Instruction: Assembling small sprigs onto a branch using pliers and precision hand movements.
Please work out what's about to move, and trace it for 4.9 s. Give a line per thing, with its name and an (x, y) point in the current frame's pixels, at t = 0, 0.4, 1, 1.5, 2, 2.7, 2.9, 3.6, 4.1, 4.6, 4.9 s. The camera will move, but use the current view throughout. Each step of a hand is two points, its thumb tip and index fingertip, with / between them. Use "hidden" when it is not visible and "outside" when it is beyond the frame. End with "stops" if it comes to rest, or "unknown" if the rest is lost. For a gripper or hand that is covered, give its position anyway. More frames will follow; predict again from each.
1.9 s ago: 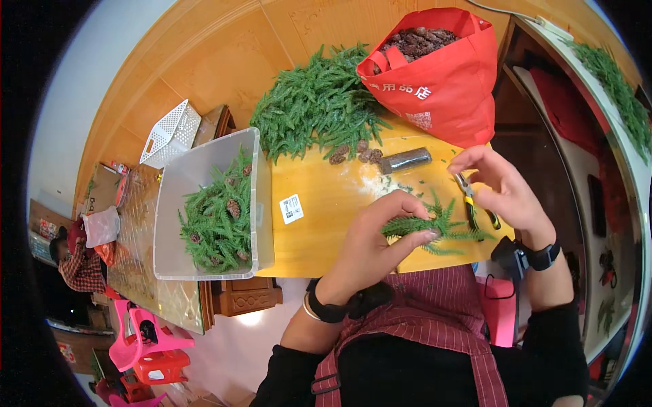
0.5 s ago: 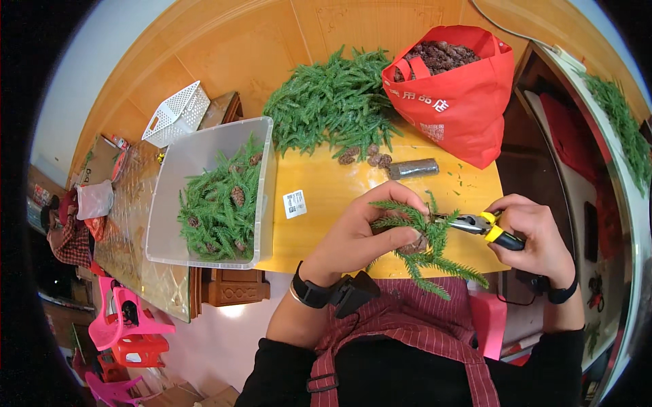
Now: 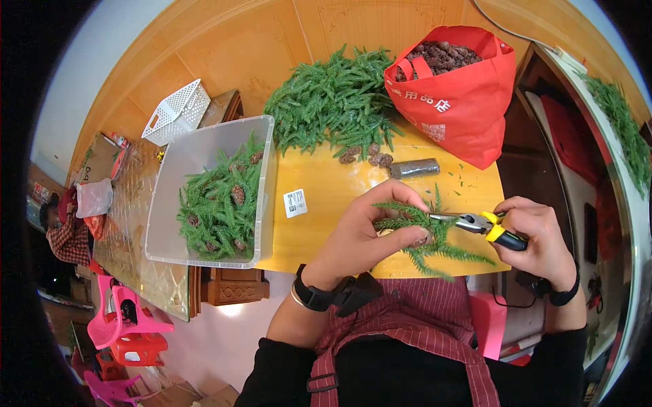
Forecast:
yellow and black needle-nose pliers: (485, 225) (488, 218) (490, 223) (489, 218) (486, 221) (483, 223) (479, 223) (508, 211) (480, 215) (478, 221) (482, 220)
green sprig with pine cone: (424, 232) (419, 218) (425, 226) (428, 210) (430, 212) (420, 211) (419, 213) (411, 204) (414, 222) stops
left hand: (423, 239)/(423, 211) (416, 213)/(414, 187) (440, 239)/(450, 206) (434, 208)/(427, 195) (434, 208)/(434, 181) (426, 216)/(412, 207) (415, 212)/(414, 207) (410, 204)/(398, 187) (412, 214)/(398, 196) (414, 221)/(407, 203) (420, 224)/(405, 205)
right hand: (500, 242)/(514, 237) (501, 234)/(518, 233) (500, 236)/(516, 234) (497, 238)/(517, 237) (496, 242)/(515, 239) (492, 242)/(513, 240) (489, 242)/(510, 241) (516, 244)/(538, 237) (491, 243)/(507, 234) (485, 244)/(500, 236) (493, 236)/(509, 232)

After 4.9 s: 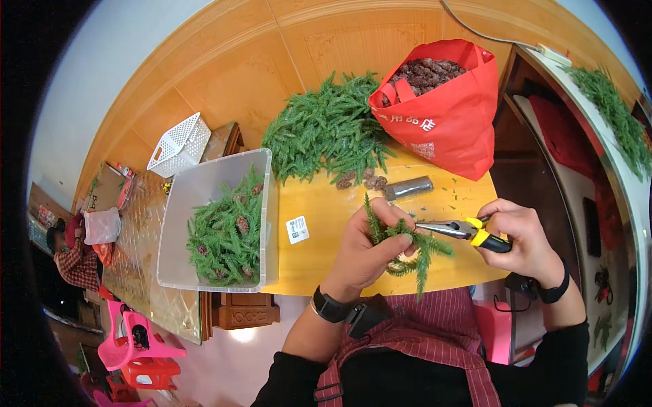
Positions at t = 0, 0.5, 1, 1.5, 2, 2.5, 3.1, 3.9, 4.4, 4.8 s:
yellow and black needle-nose pliers: (471, 232) (471, 227) (463, 238) (464, 231) (463, 235) (465, 235) (460, 237) (457, 236) (443, 235) (435, 236)
green sprig with pine cone: (403, 242) (399, 246) (402, 259) (398, 234) (403, 254) (400, 253) (399, 256) (398, 239) (397, 247) (396, 250)
left hand: (407, 242)/(392, 226) (400, 238)/(391, 224) (398, 243)/(403, 234) (401, 234)/(394, 225) (406, 245)/(403, 230) (411, 247)/(405, 234) (402, 246)/(401, 237) (398, 236)/(398, 224) (405, 242)/(401, 227) (405, 247)/(404, 233)
right hand: (483, 246)/(498, 241) (486, 252)/(503, 242) (474, 257)/(483, 246) (478, 254)/(495, 249) (475, 257)/(489, 246) (477, 252)/(492, 247) (472, 258)/(486, 249) (468, 256)/(484, 251) (454, 266)/(472, 255) (444, 263)/(459, 260)

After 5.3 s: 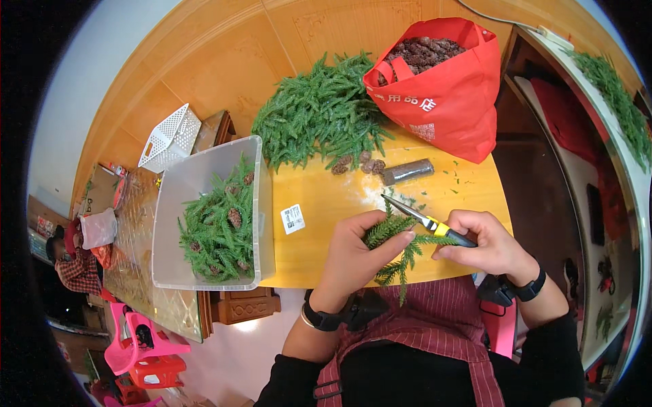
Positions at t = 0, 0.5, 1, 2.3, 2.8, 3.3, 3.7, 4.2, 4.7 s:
yellow and black needle-nose pliers: (431, 224) (430, 211) (449, 231) (445, 242) (446, 242) (454, 236) (454, 239) (454, 241) (456, 245)
green sprig with pine cone: (397, 241) (393, 238) (383, 242) (384, 267) (385, 266) (392, 250) (389, 245) stops
left hand: (410, 236)/(406, 228) (403, 231)/(400, 225) (390, 229)/(390, 219) (391, 241)/(393, 246) (392, 239)/(395, 243) (401, 246)/(397, 234) (398, 252)/(387, 233) (398, 253)/(390, 234) (397, 254)/(384, 241)
right hand: (444, 252)/(456, 246) (439, 242)/(459, 241) (457, 260)/(468, 252) (453, 258)/(466, 251) (453, 259)/(464, 251) (462, 257)/(475, 250) (460, 261)/(476, 252) (460, 265)/(477, 253) (469, 264)/(482, 254)

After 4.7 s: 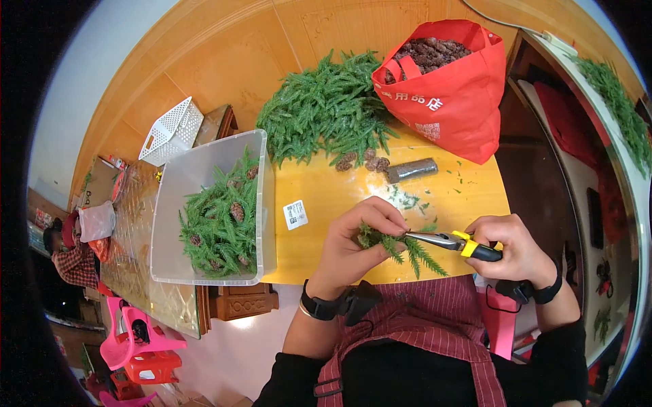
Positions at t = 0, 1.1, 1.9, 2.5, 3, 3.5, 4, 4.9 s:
yellow and black needle-nose pliers: (461, 243) (466, 260) (470, 229) (473, 233) (473, 234) (477, 226) stops
green sprig with pine cone: (393, 242) (391, 249) (392, 242) (395, 245) (398, 244) (403, 249) stops
left hand: (404, 251)/(392, 237) (405, 256)/(397, 239) (409, 246)/(398, 226) (416, 250)/(404, 234) (413, 246)/(404, 231) (415, 256)/(401, 233) (415, 263)/(406, 240) (418, 256)/(417, 235)
right hand: (473, 262)/(487, 252) (483, 288)/(474, 283) (483, 247)/(489, 234) (489, 245)/(498, 239) (489, 244)/(499, 240) (495, 236)/(505, 233) (504, 237)/(511, 219) (499, 232)/(506, 224)

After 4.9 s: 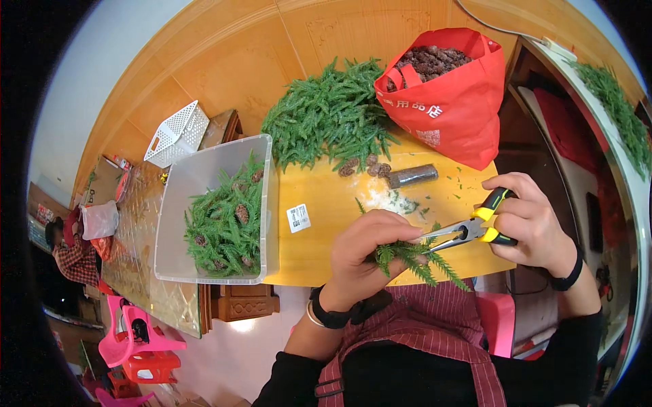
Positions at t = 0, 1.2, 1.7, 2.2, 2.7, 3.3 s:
yellow and black needle-nose pliers: (479, 227) (483, 236) (482, 240) (488, 242) (491, 239) (491, 204)
green sprig with pine cone: (405, 252) (407, 260) (410, 260) (409, 261) (405, 257) (398, 225)
left hand: (417, 256)/(415, 235) (418, 256)/(412, 246) (425, 262)/(419, 246) (421, 264)/(410, 250) (418, 258)/(402, 245) (384, 215)/(390, 205)
right hand: (496, 234)/(503, 226) (500, 244)/(512, 238) (497, 253)/(504, 243) (512, 255)/(519, 249) (517, 256)/(524, 244) (490, 235)/(491, 228)

